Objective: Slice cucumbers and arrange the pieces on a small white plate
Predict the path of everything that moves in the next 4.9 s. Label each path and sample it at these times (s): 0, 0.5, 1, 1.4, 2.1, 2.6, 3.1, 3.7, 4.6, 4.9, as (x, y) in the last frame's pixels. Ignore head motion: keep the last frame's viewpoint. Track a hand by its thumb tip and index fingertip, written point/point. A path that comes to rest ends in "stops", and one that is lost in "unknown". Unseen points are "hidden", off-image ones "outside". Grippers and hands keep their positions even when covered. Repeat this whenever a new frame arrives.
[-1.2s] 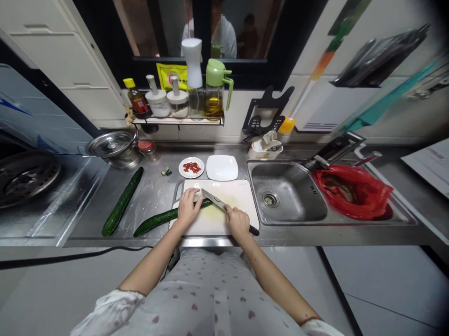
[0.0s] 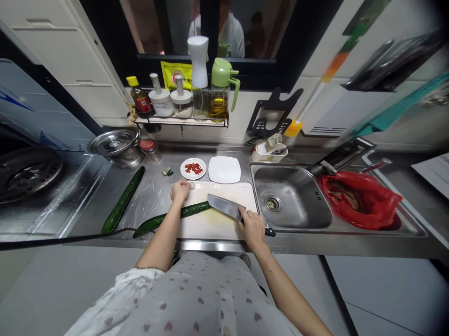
kitchen knife with black handle: (237, 213) (238, 212) (238, 211) (236, 210) (226, 206) (219, 209) (218, 208) stops
left hand: (189, 184)/(188, 185) (188, 184)/(188, 185) (188, 185)/(189, 184) (198, 188)/(197, 187) (208, 207)/(211, 202) (207, 204)/(211, 200) stops
right hand: (241, 220)/(240, 208) (242, 220)/(241, 209) (242, 220)/(241, 208) (240, 216)/(238, 209) (227, 211)/(227, 210) (222, 215)/(221, 212) (221, 216)/(220, 213) (222, 218)/(220, 215) (223, 220)/(220, 217) (221, 216)/(218, 213)

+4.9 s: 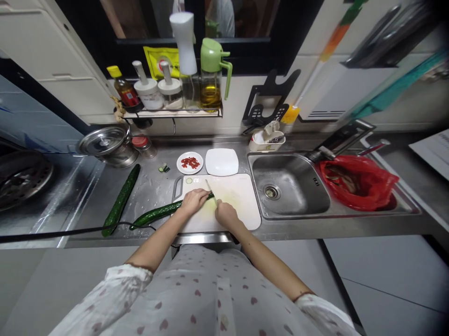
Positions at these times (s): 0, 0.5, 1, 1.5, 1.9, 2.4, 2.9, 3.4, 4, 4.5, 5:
kitchen knife with black handle: (215, 200) (216, 200) (217, 203) (215, 200) (216, 201) (217, 204) (215, 200) (218, 207) (216, 202) (219, 209) (227, 206)
left hand: (207, 196)/(210, 193) (207, 196)/(211, 194) (207, 195)/(211, 194) (207, 195)/(210, 193) (207, 195)/(210, 193) (207, 195)/(210, 193) (207, 195)/(210, 193) (207, 195)/(210, 194) (208, 201)/(212, 198) (208, 202)/(211, 199) (210, 207)/(209, 197)
right hand: (221, 209)/(218, 207) (221, 210)/(218, 207) (223, 212)/(219, 209) (221, 210)/(218, 207) (221, 210)/(218, 208) (222, 212)/(220, 210) (220, 208)/(217, 205) (223, 214)/(220, 212) (221, 210)/(218, 207) (224, 216)/(222, 214) (230, 211)/(228, 208)

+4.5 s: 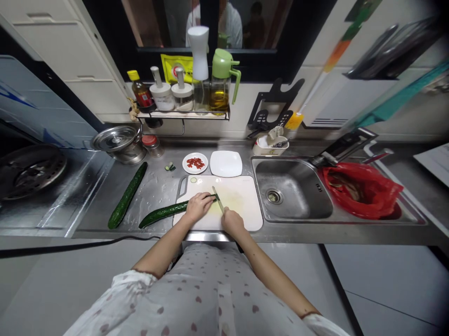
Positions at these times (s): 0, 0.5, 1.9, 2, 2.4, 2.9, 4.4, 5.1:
kitchen knife with black handle: (222, 208) (230, 205) (231, 210) (234, 210) (242, 209) (242, 209) (225, 203) (219, 202)
thin cucumber slice: hidden hidden (203, 189) (198, 186) (196, 181) stops
left hand: (212, 201)/(215, 198) (213, 205)/(212, 196) (203, 189)/(203, 189) (197, 187)/(197, 187) (194, 181)/(195, 180) (194, 180)/(194, 180) (209, 202)/(213, 194) (210, 202)/(215, 195)
right hand: (227, 215)/(224, 213) (233, 210)/(231, 207) (232, 218)/(231, 204) (236, 218)/(236, 205) (244, 217)/(245, 205) (244, 216)/(244, 205) (227, 208)/(226, 204) (221, 208)/(221, 203)

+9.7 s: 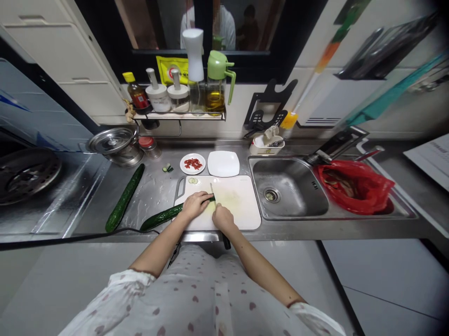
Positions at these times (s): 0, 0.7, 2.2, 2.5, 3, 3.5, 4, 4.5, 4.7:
kitchen knife with black handle: (216, 204) (219, 207) (229, 211) (232, 212) (236, 210) (238, 209) stops
thin cucumber slice: hidden hidden (217, 202) (218, 205) (200, 182) stops
left hand: (208, 201)/(213, 195) (208, 201)/(212, 193) (218, 205)/(218, 201) (219, 204)/(219, 202) (199, 182)/(197, 181) (195, 183)/(193, 180) (193, 182)/(191, 180) (197, 182)/(193, 179) (197, 183)/(195, 180)
right hand: (217, 212)/(216, 209) (224, 213)/(222, 211) (231, 216)/(227, 205) (234, 218)/(231, 206) (242, 218)/(239, 207) (243, 217)/(241, 206) stops

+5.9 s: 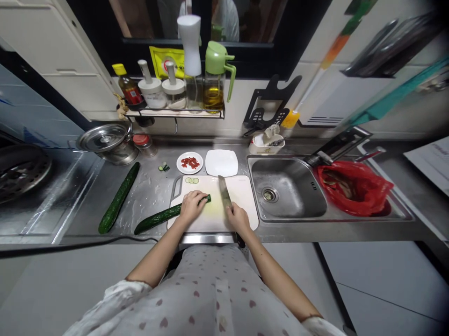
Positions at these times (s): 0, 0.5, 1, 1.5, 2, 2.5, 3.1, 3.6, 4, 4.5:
kitchen knife with black handle: (227, 203) (217, 203) (215, 203) (213, 204) (215, 213) (214, 207) (213, 208) (212, 201) stops
right hand: (229, 207)/(228, 207) (218, 208)/(218, 207) (216, 209)/(215, 206) (216, 211)/(215, 209) (218, 221)/(217, 218) (217, 215)/(215, 213) (216, 215)/(215, 213) (213, 210)/(212, 206) (211, 206)/(211, 203) (213, 209)/(212, 207)

